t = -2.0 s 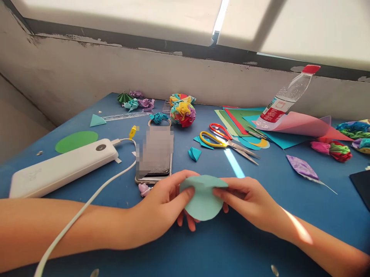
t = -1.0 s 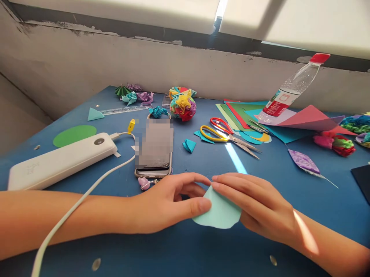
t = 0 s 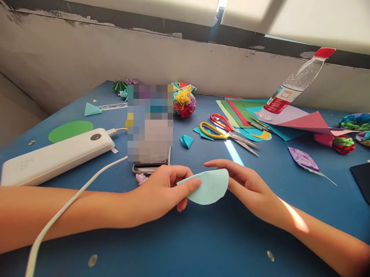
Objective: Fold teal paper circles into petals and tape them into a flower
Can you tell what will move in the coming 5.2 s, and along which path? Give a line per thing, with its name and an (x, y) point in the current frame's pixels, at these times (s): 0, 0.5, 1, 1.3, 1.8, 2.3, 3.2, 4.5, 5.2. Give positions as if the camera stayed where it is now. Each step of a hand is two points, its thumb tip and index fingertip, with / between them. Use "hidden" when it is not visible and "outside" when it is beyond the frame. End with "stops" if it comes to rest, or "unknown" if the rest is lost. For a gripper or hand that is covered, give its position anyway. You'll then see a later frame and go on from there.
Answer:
light teal paper circle: (206, 187) (203, 176) (203, 177) (206, 183) (204, 190) (205, 189) (200, 196) (205, 191) (206, 196)
left hand: (204, 184)/(193, 196) (200, 171)/(194, 191) (200, 179)/(202, 177) (186, 181)/(202, 185) (203, 181)/(201, 187) (203, 181)/(188, 193) (205, 188)/(200, 199) (201, 183)/(196, 199) (201, 195)/(213, 194)
right hand: (221, 173)/(206, 164) (217, 174)/(219, 186) (217, 175)/(204, 168) (221, 178)/(207, 174) (220, 182)/(206, 171) (225, 180)/(207, 175) (207, 188)/(204, 197) (228, 186)/(216, 179) (216, 202)/(210, 192)

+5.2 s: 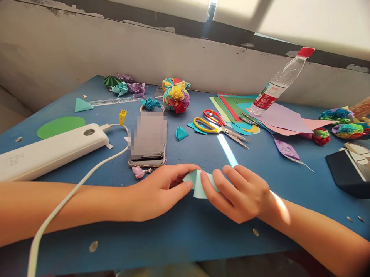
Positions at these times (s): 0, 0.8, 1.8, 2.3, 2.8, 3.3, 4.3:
light teal paper circle: (199, 184) (198, 201) (194, 189) (202, 180) (198, 199) (196, 202) (203, 142)
left hand: (195, 183)/(206, 182) (197, 185)/(187, 201) (194, 194)/(209, 195) (187, 191)/(206, 184) (196, 183)/(192, 198) (195, 186)/(188, 202) (184, 197)/(201, 194)
right hand: (209, 188)/(203, 180) (209, 207)/(200, 197) (204, 198)/(198, 184) (214, 177)/(204, 172) (215, 200)/(203, 186) (204, 202)/(197, 187) (214, 152)/(205, 138)

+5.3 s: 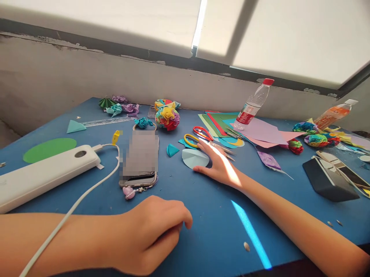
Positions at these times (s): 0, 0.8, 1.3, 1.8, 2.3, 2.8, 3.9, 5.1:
light teal paper circle: (195, 158) (229, 141) hidden hidden hidden hidden hidden hidden
folded teal paper petal: (172, 150) (172, 150) (172, 150) (172, 150) (172, 150) (172, 150) (172, 150) (190, 181)
left hand: (171, 227)/(187, 236) (173, 237)/(185, 244) (174, 248)/(173, 253) (172, 248)/(173, 251) (173, 249)/(169, 252) (174, 250)/(170, 252) (174, 247)/(172, 246) (177, 173)/(183, 175)
right hand: (194, 167)/(197, 140) (236, 143)/(229, 142) (238, 143)/(236, 140) (240, 144)/(230, 139) (229, 143)/(229, 144) (229, 140)/(231, 143) (223, 135)/(227, 138) (195, 187)/(188, 188)

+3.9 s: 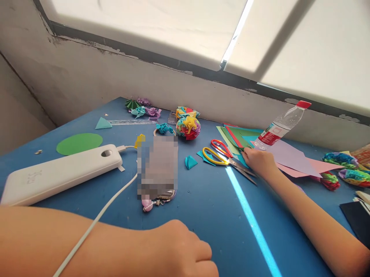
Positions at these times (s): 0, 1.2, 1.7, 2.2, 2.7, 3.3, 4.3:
folded teal paper petal: (191, 162) (211, 202) (202, 200) (205, 205) (203, 199) (208, 194) (209, 197)
left hand: outside (203, 193)/(205, 194) (204, 186)/(205, 213) (210, 193)/(208, 208) (200, 191)/(201, 184) (199, 194)/(201, 196) (201, 209)/(211, 210)
right hand: (245, 153)/(248, 156) (224, 215)/(219, 217) (215, 226)/(212, 224) (215, 216)/(217, 215) (215, 211)/(211, 206) (223, 206)/(220, 208) (223, 213)/(216, 207)

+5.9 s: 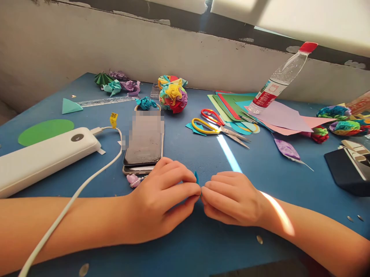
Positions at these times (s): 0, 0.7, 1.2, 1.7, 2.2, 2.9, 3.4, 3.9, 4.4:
folded teal paper petal: (197, 180) (196, 180) (196, 181) (196, 181) (197, 181) (197, 180) (197, 189) stops
thin white tape roll: (147, 109) (147, 109) (147, 109) (147, 109) (143, 111) (176, 136) (200, 161) (199, 155) (195, 179)
crumpled teal paper flower: (146, 103) (146, 103) (146, 103) (146, 103) (146, 103) (175, 129) (173, 134) (172, 141) (169, 149)
left hand: (191, 194)/(198, 198) (191, 193)/(191, 195) (190, 192)/(188, 197) (191, 193)/(184, 197) (189, 198)/(182, 198) (190, 195)/(190, 194) (187, 173)/(198, 166) (178, 172)/(193, 172) (196, 211)/(192, 198)
right hand: (203, 201)/(207, 202) (207, 163)/(210, 162) (205, 163)/(208, 160) (200, 141)/(192, 141) (165, 114)/(159, 117) (191, 144)/(193, 143) (214, 161)/(211, 158) (217, 157)/(214, 153) (216, 175)/(207, 170)

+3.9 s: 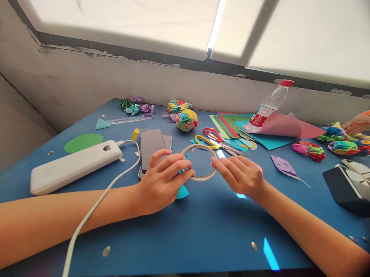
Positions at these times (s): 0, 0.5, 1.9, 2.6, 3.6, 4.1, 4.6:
thin white tape roll: (199, 162) (196, 179) (193, 173) (192, 172) (195, 182) (198, 173) (200, 164)
left hand: (183, 175)/(195, 175) (195, 202)/(193, 197) (203, 218)/(192, 190) (191, 183)/(192, 190) (194, 187)/(185, 198) (190, 176)/(190, 187) (173, 181)/(193, 178)
right hand: (215, 166)/(212, 162) (213, 180)/(205, 175) (198, 197)/(197, 192) (203, 190)/(198, 184) (199, 226)/(198, 231) (209, 181)/(211, 171) (205, 175)/(195, 164)

